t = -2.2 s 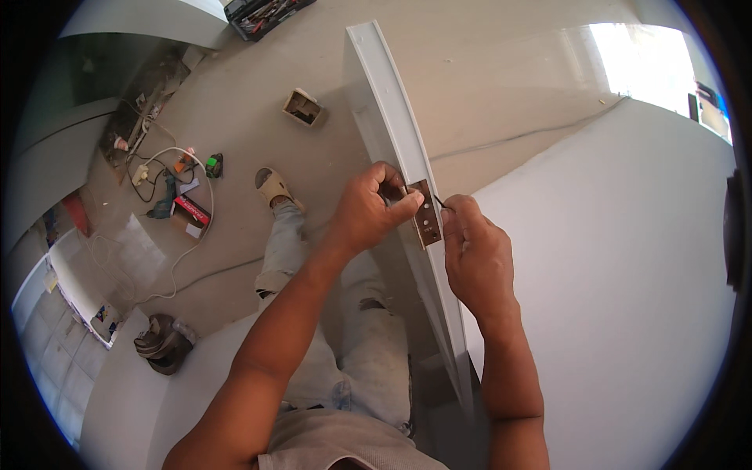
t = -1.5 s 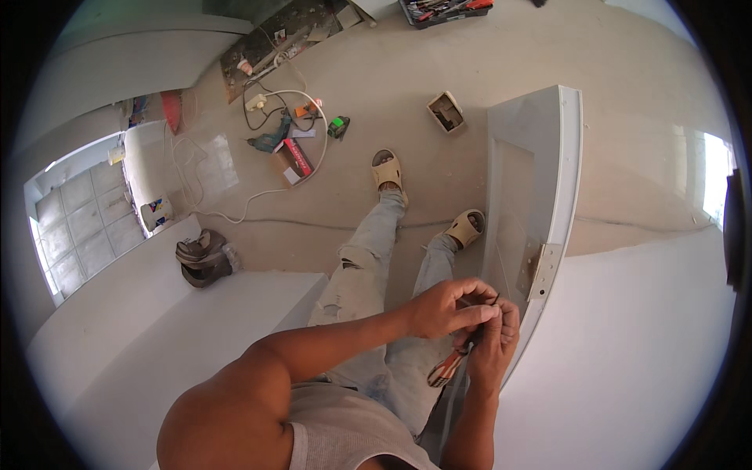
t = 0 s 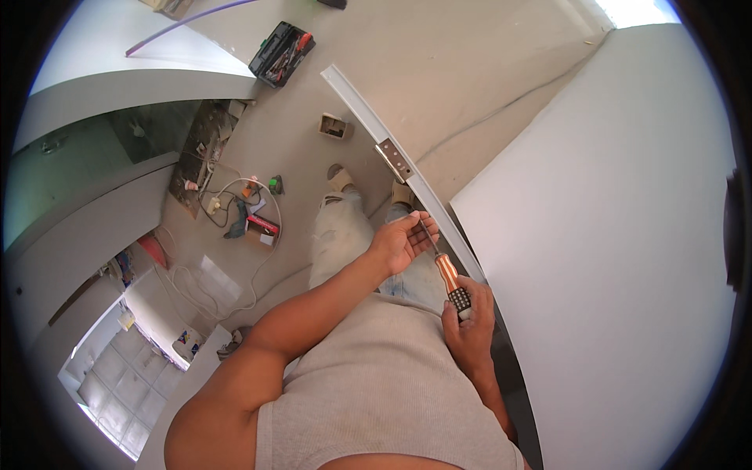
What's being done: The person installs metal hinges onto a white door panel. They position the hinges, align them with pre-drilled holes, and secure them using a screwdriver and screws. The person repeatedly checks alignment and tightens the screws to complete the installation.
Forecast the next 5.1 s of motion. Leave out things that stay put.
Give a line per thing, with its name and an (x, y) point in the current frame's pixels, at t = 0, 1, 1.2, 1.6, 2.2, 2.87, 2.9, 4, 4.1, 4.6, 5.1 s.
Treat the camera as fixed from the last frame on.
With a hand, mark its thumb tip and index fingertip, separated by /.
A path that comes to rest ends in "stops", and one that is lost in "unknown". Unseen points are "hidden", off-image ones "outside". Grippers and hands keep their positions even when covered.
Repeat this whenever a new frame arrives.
orange striped screwdriver: (445, 269) (415, 197) (411, 188) (404, 176) (403, 174) (401, 173) (401, 173) (413, 186) (416, 187) (430, 186) (432, 188)
long metal screw: (416, 215) (387, 158) (389, 162) (388, 161) (389, 161) (388, 163) (388, 163) (393, 161) (394, 163) (406, 164) (408, 164)
left hand: (414, 212)/(425, 215) (398, 168)/(410, 168) (397, 167)/(409, 166) (396, 164)/(409, 164) (398, 167)/(410, 166) (397, 168)/(408, 167) (397, 168)/(408, 166) (400, 166)/(413, 162) (402, 166)/(416, 163) (415, 165)/(429, 166) (421, 165)/(432, 167)
right hand: (450, 306)/(460, 280) (417, 243)/(420, 206) (413, 233)/(414, 195) (407, 220)/(408, 181) stops

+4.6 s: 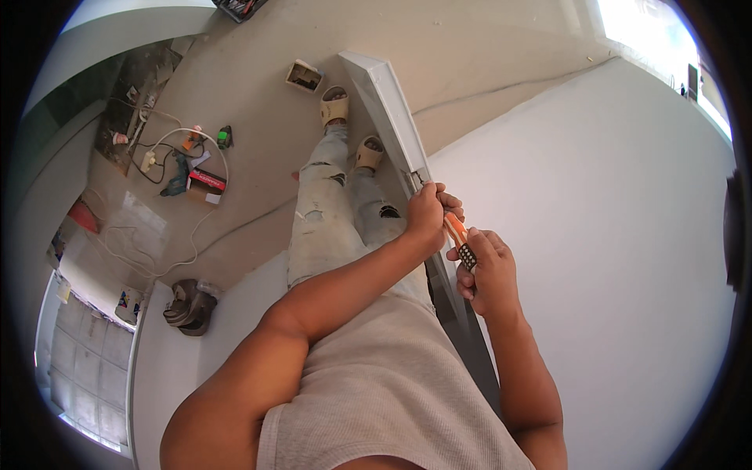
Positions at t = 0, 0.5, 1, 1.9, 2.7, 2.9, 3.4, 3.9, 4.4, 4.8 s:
white door panel: (407, 179) (407, 179) (407, 179) (407, 179) (425, 196) (421, 201) (414, 194) (415, 191) (415, 176) (415, 176)
orange striped screwdriver: (454, 227) (455, 230) (458, 217) (462, 216) (475, 215) (461, 180) (434, 155) (419, 150) (444, 223) (408, 255)
long metal screw: (419, 179) (422, 179) (426, 177) (428, 176) hidden hidden hidden hidden (422, 225) hidden
left hand: (430, 184)/(443, 187) (437, 186)/(446, 189) (442, 184)/(450, 190) (448, 178)/(454, 185) (416, 181)/(402, 169) (414, 179)/(400, 161) (411, 170)/(396, 154) (411, 164)/(394, 146) (417, 219)/(421, 220) (355, 234)/(353, 232)
right hand: (467, 237)/(463, 237) (456, 244)/(466, 233) (450, 251)/(459, 223) (470, 236)/(475, 219) (471, 236)/(479, 217) (453, 198)/(455, 197) (427, 167)/(426, 160) (420, 167)/(424, 161) (431, 229)/(430, 225) (406, 245)/(404, 241)

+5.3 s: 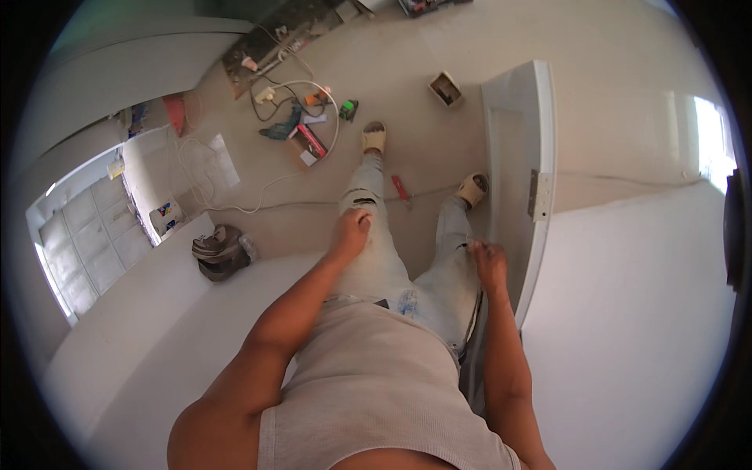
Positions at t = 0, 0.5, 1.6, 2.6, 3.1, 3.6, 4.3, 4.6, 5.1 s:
orange striped screwdriver: (476, 248) (400, 215) hidden hidden hidden hidden hidden hidden hidden
red and black screwdriver: hidden hidden (340, 8) (255, 35) (343, 196) (458, 302) (496, 313) (512, 302) (507, 278)
long metal screw: hidden hidden hidden hidden hidden hidden (515, 222) (527, 207) (529, 184)
left hand: (367, 220)/(368, 216) (330, 203)/(328, 204) (316, 172)/(317, 173) (308, 137)/(311, 138) (301, 123)/(309, 124) (463, 187)/(468, 195) (516, 220)/(518, 231) (528, 210)/(529, 221) (525, 191)/(526, 208)
right hand: (473, 246)/(473, 242) (401, 210)/(403, 209) (377, 39)/(385, 37) outside (334, 189)/(343, 185) (445, 310)/(462, 286) (488, 320)/(492, 298) (493, 314)/(507, 292) (489, 289)/(504, 272)

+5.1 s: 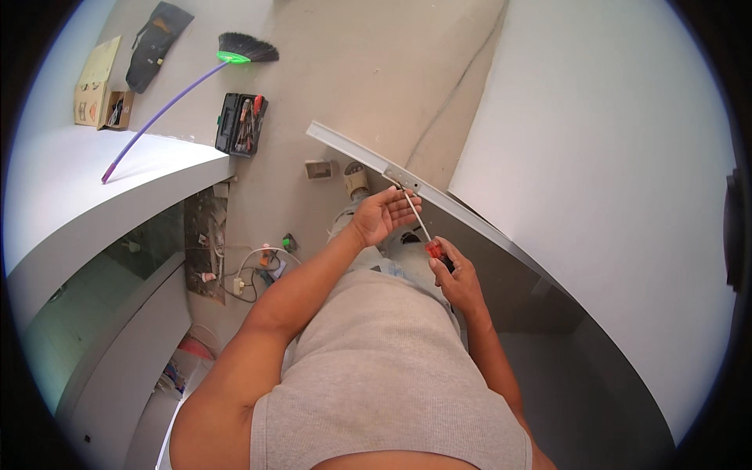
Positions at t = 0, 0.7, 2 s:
white door panel: (452, 229) (444, 217) (445, 210)
red and black screwdriver: (432, 246) (440, 248) (430, 223)
left hand: (394, 188)/(410, 192) (393, 180)/(381, 178) (398, 186)/(408, 189)
right hand: (432, 261)/(436, 240) (439, 264)/(446, 246) (434, 244)/(441, 219)

